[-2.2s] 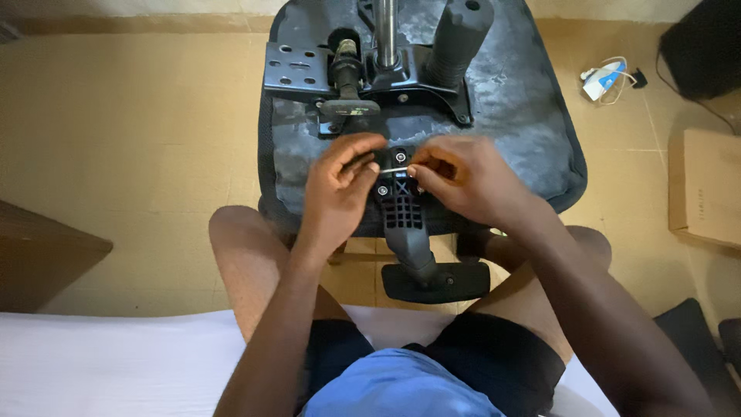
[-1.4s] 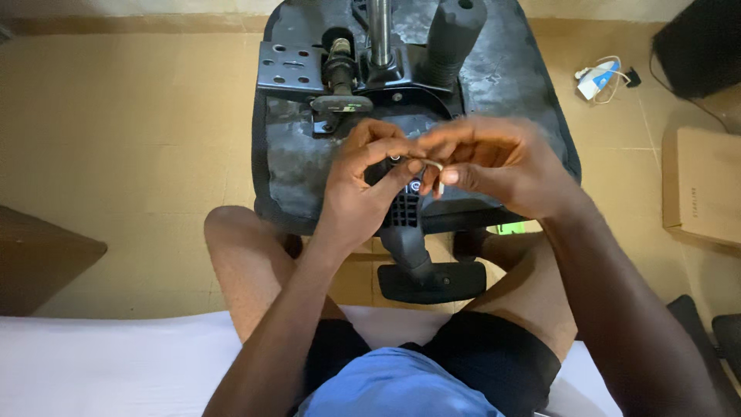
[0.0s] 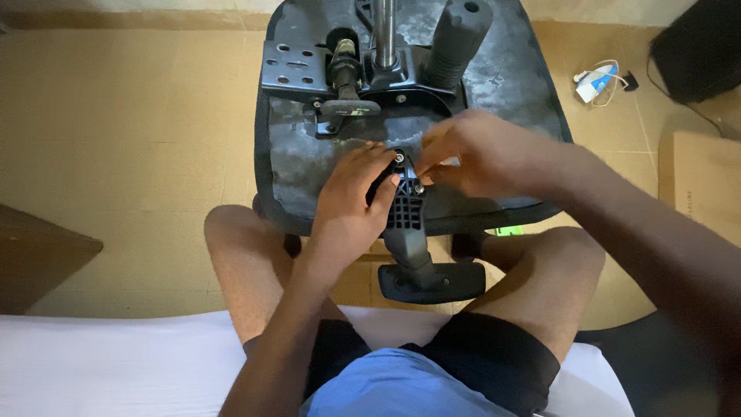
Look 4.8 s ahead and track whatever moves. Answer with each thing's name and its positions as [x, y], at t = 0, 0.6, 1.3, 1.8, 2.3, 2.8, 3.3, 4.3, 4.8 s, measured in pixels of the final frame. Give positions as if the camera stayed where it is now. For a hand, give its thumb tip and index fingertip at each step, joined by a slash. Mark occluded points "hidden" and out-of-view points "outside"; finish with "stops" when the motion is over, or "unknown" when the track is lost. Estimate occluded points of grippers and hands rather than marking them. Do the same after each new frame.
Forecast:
silver L-shaped hex key: [421, 177] [430, 174] [425, 178] [441, 167] [430, 174] [425, 183] [430, 170] [426, 176] [432, 173]
right hand: [431, 185]/[419, 178] [438, 188]/[424, 180] [434, 189]/[422, 182] [430, 183]/[421, 169] [437, 187]/[422, 184] [410, 188]/[418, 182] [432, 190]/[422, 178] [426, 187]/[438, 190] [444, 183]/[419, 176]

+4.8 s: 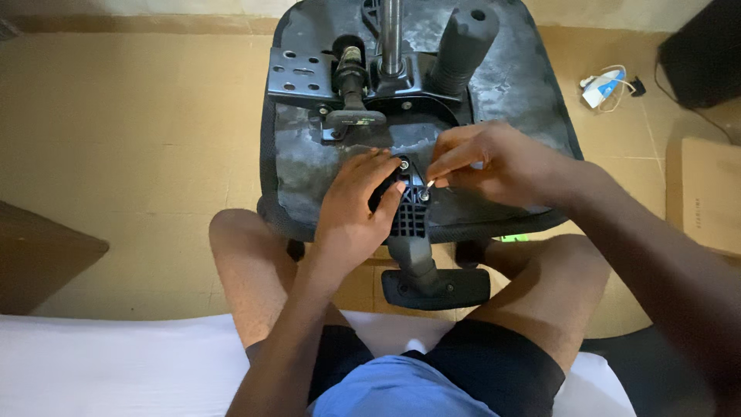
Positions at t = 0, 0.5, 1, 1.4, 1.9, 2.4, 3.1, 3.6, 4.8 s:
silver L-shaped hex key: [437, 178] [433, 183] [438, 194] [437, 171] [432, 180] [439, 194] [434, 180] [430, 186] [437, 180]
right hand: [448, 188]/[424, 181] [454, 188]/[425, 187] [438, 204]/[433, 199] [442, 182]/[433, 167] [450, 183]/[428, 175] [440, 205]/[432, 196] [450, 185]/[435, 176] [455, 191]/[426, 179] [451, 186]/[430, 178]

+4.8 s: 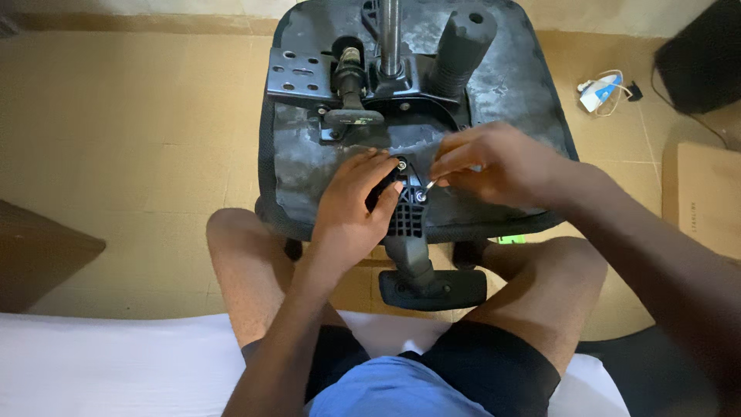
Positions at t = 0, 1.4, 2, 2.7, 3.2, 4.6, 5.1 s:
silver L-shaped hex key: [435, 181] [429, 182] [432, 197] [431, 182] [432, 187] [425, 184] [430, 193]
right hand: [448, 187]/[428, 179] [442, 187]/[421, 175] [429, 210]/[435, 205] [443, 189]/[432, 176] [449, 192]/[430, 181] [443, 188]/[424, 178] [422, 203]/[428, 205]

